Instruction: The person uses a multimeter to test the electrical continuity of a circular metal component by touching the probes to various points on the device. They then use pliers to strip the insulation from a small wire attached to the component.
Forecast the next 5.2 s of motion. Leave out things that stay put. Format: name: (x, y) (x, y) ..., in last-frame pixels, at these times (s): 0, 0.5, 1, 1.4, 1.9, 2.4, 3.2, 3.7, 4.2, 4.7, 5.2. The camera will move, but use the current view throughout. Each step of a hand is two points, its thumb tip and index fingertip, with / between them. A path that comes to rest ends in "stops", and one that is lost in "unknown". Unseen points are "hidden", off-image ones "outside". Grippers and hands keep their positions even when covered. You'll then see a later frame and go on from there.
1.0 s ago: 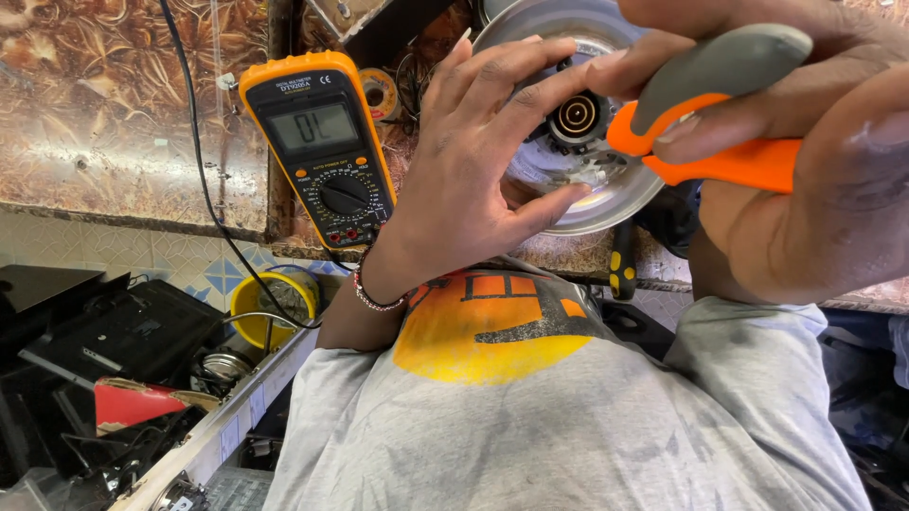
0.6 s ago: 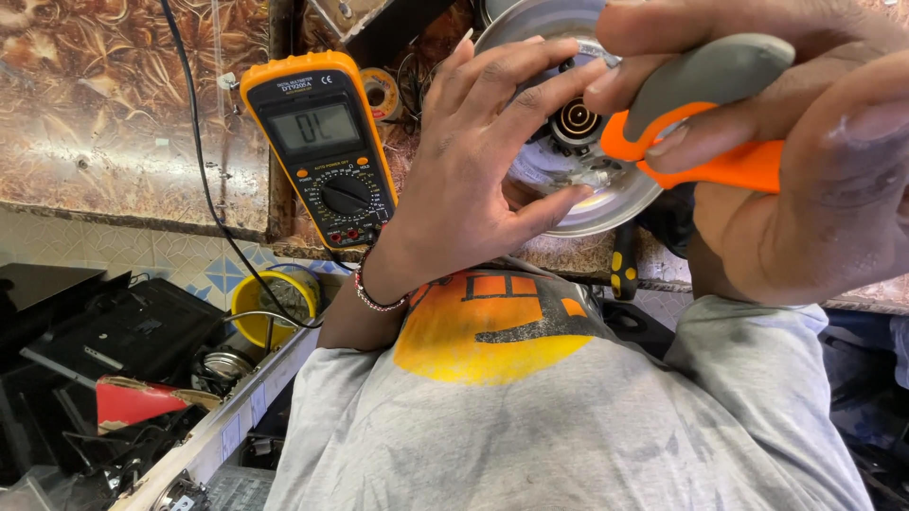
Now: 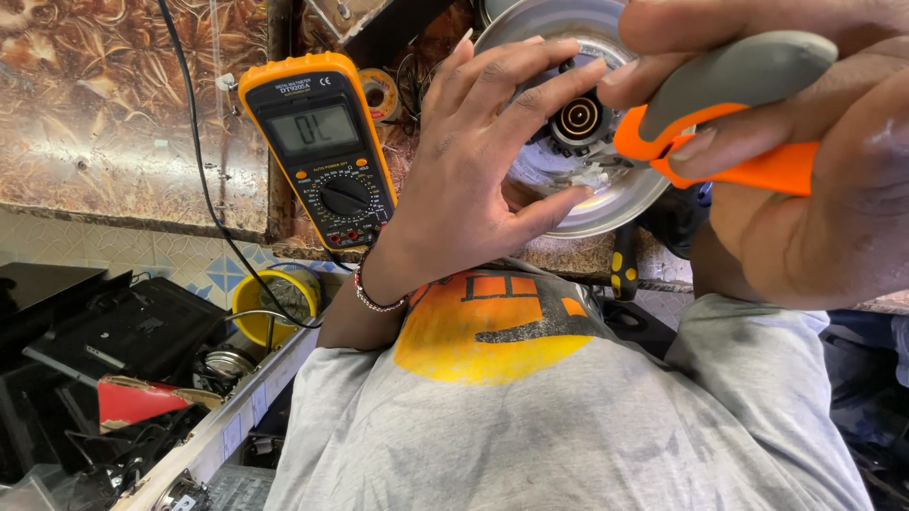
left hand: (596, 185)/(593, 72) (598, 185)/(595, 68) (595, 180)/(591, 69) (599, 185)/(592, 70) (601, 183)/(594, 68) (599, 185)/(592, 71) (599, 187)/(594, 72) (600, 183)/(593, 74) (596, 192)/(570, 179) stops
right hand: (894, 107)/(694, 167) (904, 112)/(695, 170) (872, 113)/(679, 149) (873, 117)/(662, 180) (852, 168)/(643, 179) (864, 175)/(648, 197) (840, 216)/(629, 181) (825, 236)/(628, 185) (898, 251)/(869, 210) outside/(891, 165) outside/(854, 255)

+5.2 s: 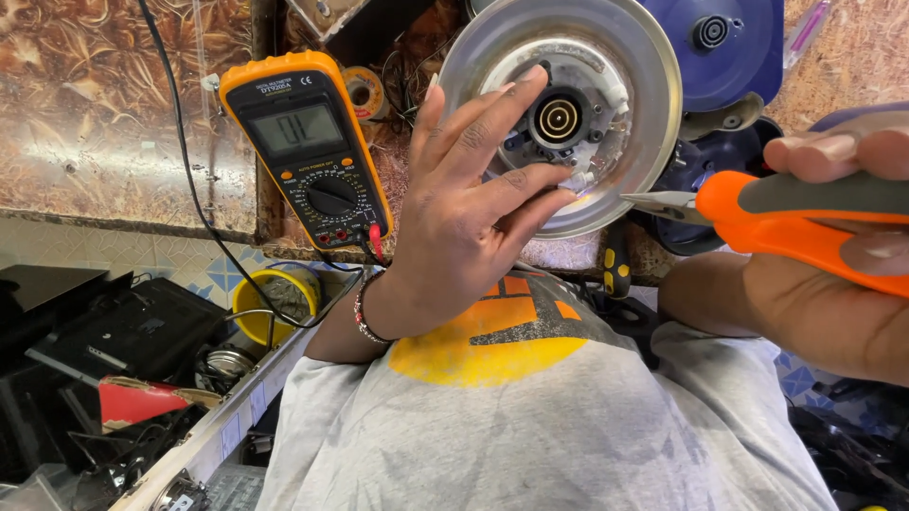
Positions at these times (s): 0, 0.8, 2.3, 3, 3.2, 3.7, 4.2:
right hand: outside/(851, 251) outside (680, 197)/(681, 166) (679, 197)/(676, 173) stops

